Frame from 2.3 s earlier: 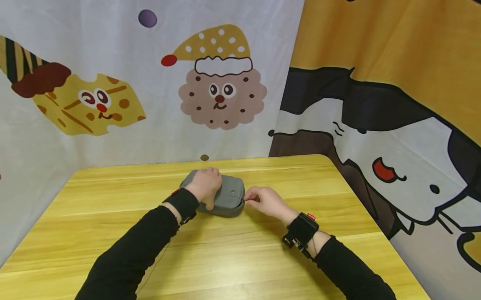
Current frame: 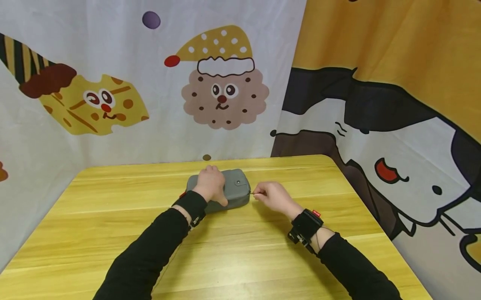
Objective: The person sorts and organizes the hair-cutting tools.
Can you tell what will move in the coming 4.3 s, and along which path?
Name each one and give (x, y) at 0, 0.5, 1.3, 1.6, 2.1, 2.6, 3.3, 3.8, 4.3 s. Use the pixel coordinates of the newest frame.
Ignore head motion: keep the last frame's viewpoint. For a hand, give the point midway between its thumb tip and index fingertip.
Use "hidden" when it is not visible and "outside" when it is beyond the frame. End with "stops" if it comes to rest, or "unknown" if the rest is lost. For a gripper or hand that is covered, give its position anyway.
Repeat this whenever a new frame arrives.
left hand: (222, 197) (223, 197) (222, 198) (223, 198) (224, 190) (224, 191) (221, 197) (226, 210) (230, 215)
right hand: (255, 197) (248, 203) (230, 208) (231, 208) (232, 210) (237, 200) (237, 189) (232, 188) (230, 188)

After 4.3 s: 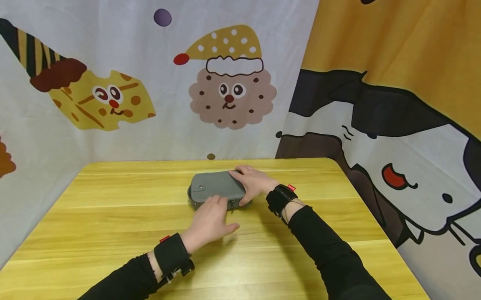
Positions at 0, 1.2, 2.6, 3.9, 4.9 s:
left hand: (234, 215) (229, 204) (231, 203) (226, 201) (213, 200)

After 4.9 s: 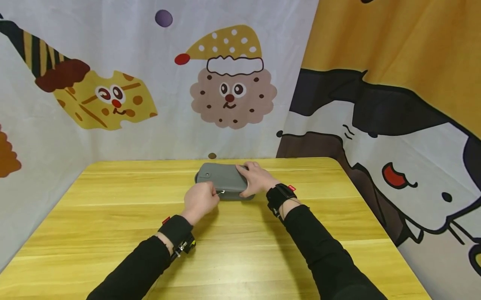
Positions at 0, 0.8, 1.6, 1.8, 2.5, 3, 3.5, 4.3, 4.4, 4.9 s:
left hand: (213, 199) (191, 195) (196, 200) (199, 202) (201, 204) (203, 204) (203, 205) (201, 204) (200, 203) (194, 199)
right hand: (238, 180) (238, 180) (242, 182) (244, 182) (229, 184) (222, 186) stops

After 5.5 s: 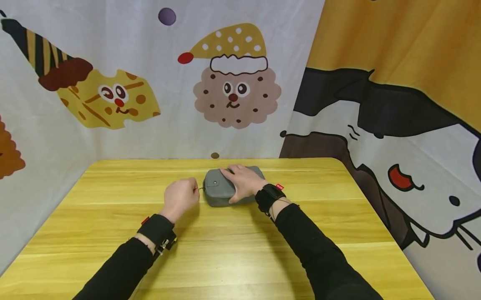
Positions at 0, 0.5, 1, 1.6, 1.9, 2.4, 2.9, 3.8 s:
left hand: (195, 192) (196, 181) (199, 173) (207, 166) (211, 165) (209, 166) (206, 165) (202, 174)

